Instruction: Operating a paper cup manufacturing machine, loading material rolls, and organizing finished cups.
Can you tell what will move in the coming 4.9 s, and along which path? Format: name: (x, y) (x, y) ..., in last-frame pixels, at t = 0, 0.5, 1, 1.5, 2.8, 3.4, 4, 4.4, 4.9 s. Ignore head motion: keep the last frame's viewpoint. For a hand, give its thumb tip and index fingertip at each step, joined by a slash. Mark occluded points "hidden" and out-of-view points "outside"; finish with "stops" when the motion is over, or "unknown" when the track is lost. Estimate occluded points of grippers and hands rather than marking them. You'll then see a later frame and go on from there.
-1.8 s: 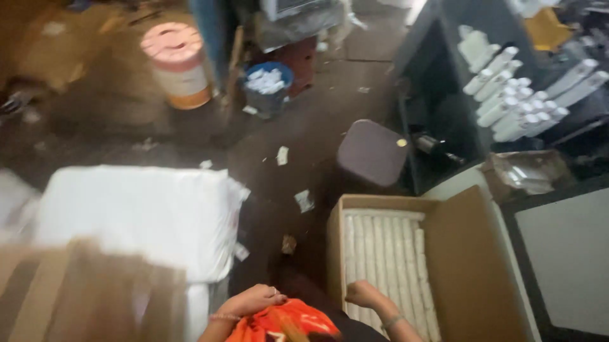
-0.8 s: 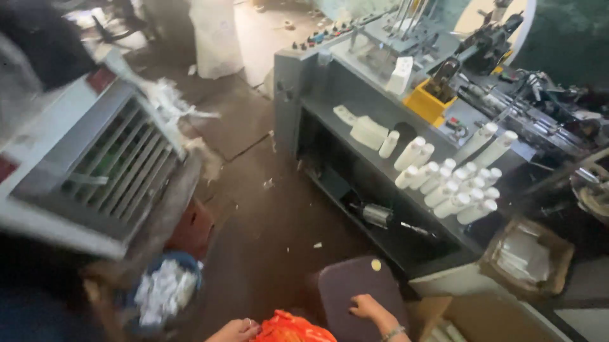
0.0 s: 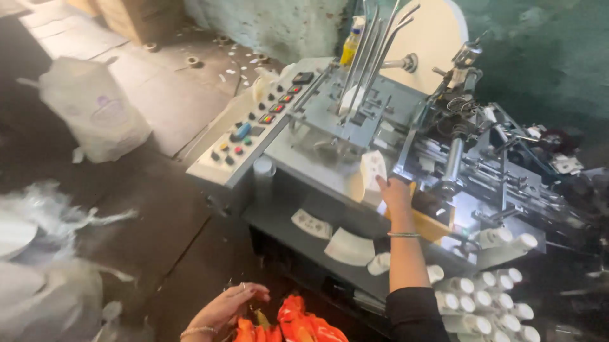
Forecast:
spray bottle with yellow liquid: (351, 45) (351, 45) (351, 45) (351, 45) (338, 26) (233, 124) (234, 183) (197, 184) (178, 176)
thick stack of printed cup blanks: (368, 178) (360, 188) (351, 190) (303, 151) (213, 135) (227, 115) (263, 168) (206, 146) (146, 157)
left hand: (251, 289)/(264, 291) (334, 187)/(342, 187) (351, 184)/(352, 190) (292, 145)/(315, 156) (185, 125)/(211, 135) (211, 103)/(230, 113) (263, 170)/(272, 172) (218, 156)/(220, 161) (114, 149)/(146, 148)
right hand: (378, 178)/(388, 183) (363, 192)/(372, 200) (352, 194)/(361, 194) (299, 165)/(312, 141) (349, 11)/(354, 5) (255, 93)/(248, 86) (236, 169)/(250, 124) (187, 169)/(205, 136) (168, 156)/(164, 140)

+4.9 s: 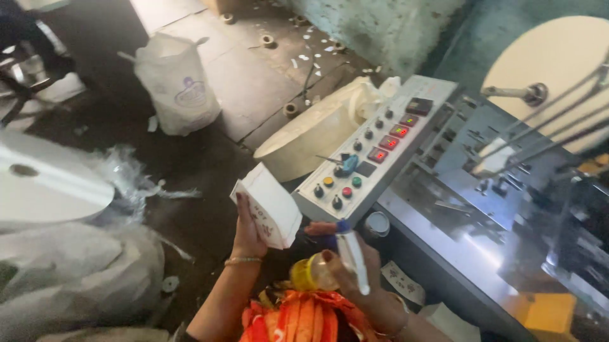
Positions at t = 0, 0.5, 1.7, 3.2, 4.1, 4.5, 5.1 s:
spray bottle with yellow liquid: (325, 269) (360, 327) outside outside outside outside outside
thick stack of printed cup blanks: (267, 206) (266, 239) (399, 299) (386, 276) (359, 267) (343, 269) (317, 271)
left hand: (239, 195)/(261, 187) (216, 232)/(261, 204) (383, 306)/(385, 290) (368, 289)/(373, 279) (357, 295)/(360, 282) (347, 291)/(352, 280) (319, 297)/(306, 289)
right hand: (328, 254)/(321, 227) (343, 319)/(336, 300) outside outside (353, 341)/(342, 332) outside/(336, 341) outside

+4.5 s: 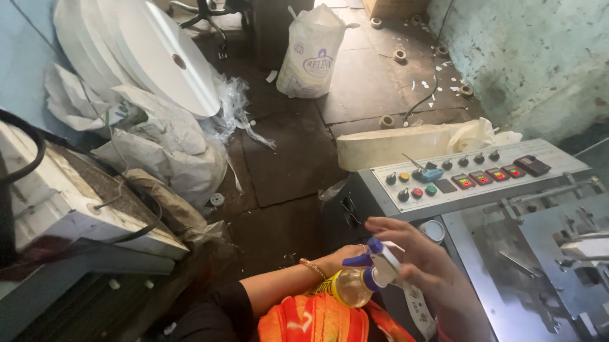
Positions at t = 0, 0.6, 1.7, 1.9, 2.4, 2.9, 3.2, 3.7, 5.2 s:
spray bottle with yellow liquid: (354, 282) (320, 287) (391, 297) (387, 301) outside (440, 289) (432, 268) hidden (436, 256)
thick stack of printed cup blanks: (378, 247) (357, 230) (315, 247) (330, 244) (373, 235) (433, 218) (452, 195) (520, 271) outside
left hand: (373, 263)/(381, 259) (350, 249)/(339, 240) (302, 228)/(322, 230) (313, 225)/(334, 228) (357, 204)/(375, 209) (420, 187)/(432, 203) (441, 172)/(445, 191) (516, 274)/(515, 281) (527, 335)/(507, 334)
right hand: (397, 275)/(375, 243) (312, 301)/(297, 272) (365, 275)/(365, 268) (372, 292)/(370, 285) outside/(401, 334) (434, 276)/(444, 265) (422, 257)/(444, 248) outside/(593, 242) outside

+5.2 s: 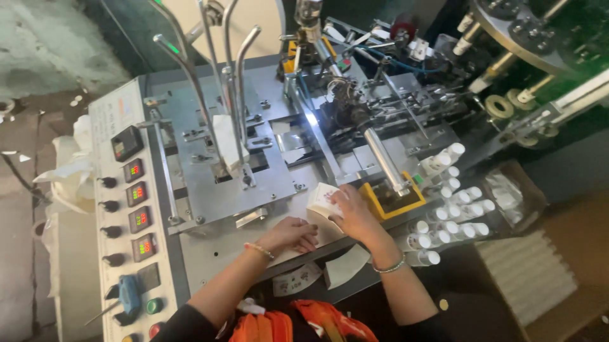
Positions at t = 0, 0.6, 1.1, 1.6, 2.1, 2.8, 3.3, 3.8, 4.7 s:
small bundle of printed cup blanks: hidden (282, 277) (265, 293) (269, 276) (268, 249) (244, 264) stops
small bundle of printed cup blanks: hidden hidden hidden hidden hidden (286, 289) (278, 285) (265, 260) (269, 253)
left hand: (315, 224)/(315, 233) (288, 284)/(287, 285) (287, 303)/(281, 290) (278, 283)/(280, 278) (259, 247)/(252, 246) (283, 302)/(278, 293) (286, 298)/(280, 276) (269, 271)/(266, 260) (269, 256)/(256, 243)
right hand: (332, 217)/(334, 201) (305, 284)/(300, 262) (291, 299)/(278, 279) (274, 273)/(282, 263) (328, 219)/(336, 204) (298, 297)/(294, 278) (283, 295)/(275, 275) (262, 263)/(271, 248) (336, 213)/(344, 205)

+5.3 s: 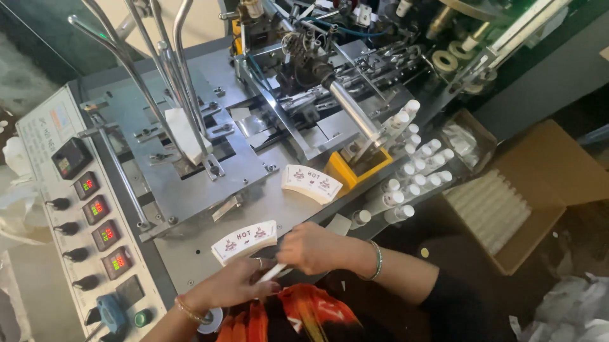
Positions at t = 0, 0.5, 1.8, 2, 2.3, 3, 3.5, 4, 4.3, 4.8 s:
small bundle of printed cup blanks: (245, 246) (245, 246) (245, 246) (245, 246) (245, 246) (245, 246) (245, 246) (247, 243) (251, 233) (245, 228)
small bundle of printed cup blanks: (273, 272) (265, 270) (246, 232) (227, 240) (227, 240) (227, 240) hidden hidden hidden hidden
small bundle of printed cup blanks: hidden hidden (302, 168) (259, 245) (276, 264) (255, 250) (234, 231) hidden hidden hidden
left hand: (273, 283)/(276, 272) (274, 279)/(270, 265) (250, 230)/(245, 230) (264, 253)/(270, 252) (272, 282)/(270, 274) (272, 260)/(260, 247) (249, 239)/(242, 233) (253, 264)/(243, 236) (252, 253)/(248, 223) (251, 241)/(240, 219)
right hand: (287, 268)/(291, 263) (265, 268)/(275, 254) (306, 190)/(314, 179) (278, 253)/(282, 245) (288, 272)/(282, 255) (255, 251)/(262, 237) (231, 228)/(246, 218) (268, 258)/(255, 226) (269, 241)/(254, 219) (255, 245)/(245, 203)

